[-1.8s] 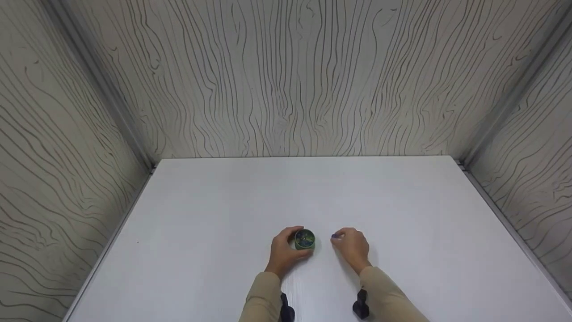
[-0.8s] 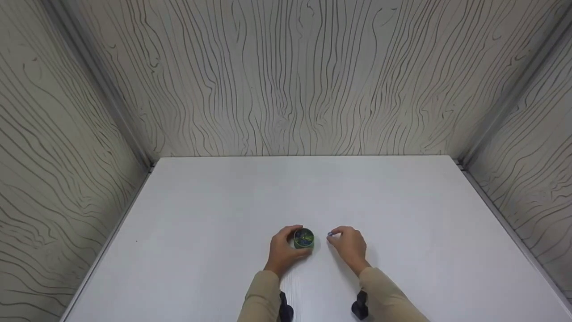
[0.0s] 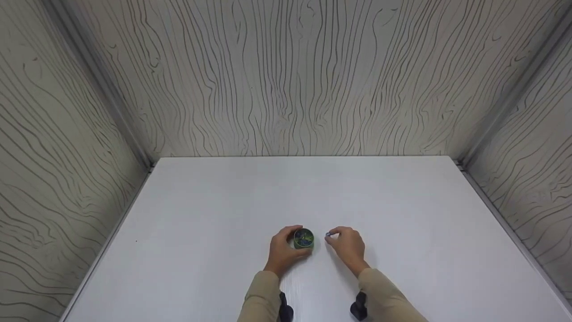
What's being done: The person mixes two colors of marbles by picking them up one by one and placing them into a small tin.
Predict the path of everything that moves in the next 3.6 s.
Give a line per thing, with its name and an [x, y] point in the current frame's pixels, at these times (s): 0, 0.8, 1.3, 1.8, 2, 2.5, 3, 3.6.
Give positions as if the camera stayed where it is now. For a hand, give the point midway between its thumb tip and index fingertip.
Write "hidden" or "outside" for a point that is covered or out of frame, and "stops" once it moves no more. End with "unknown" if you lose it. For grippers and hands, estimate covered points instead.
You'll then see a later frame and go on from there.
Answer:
small blue marble: [328, 234] [324, 234] [323, 233] [320, 232] [319, 231] [317, 232] [315, 232] [311, 233]
right hand: [335, 244] [330, 243] [329, 242] [326, 241] [324, 241] [322, 242] [321, 242] [317, 243]

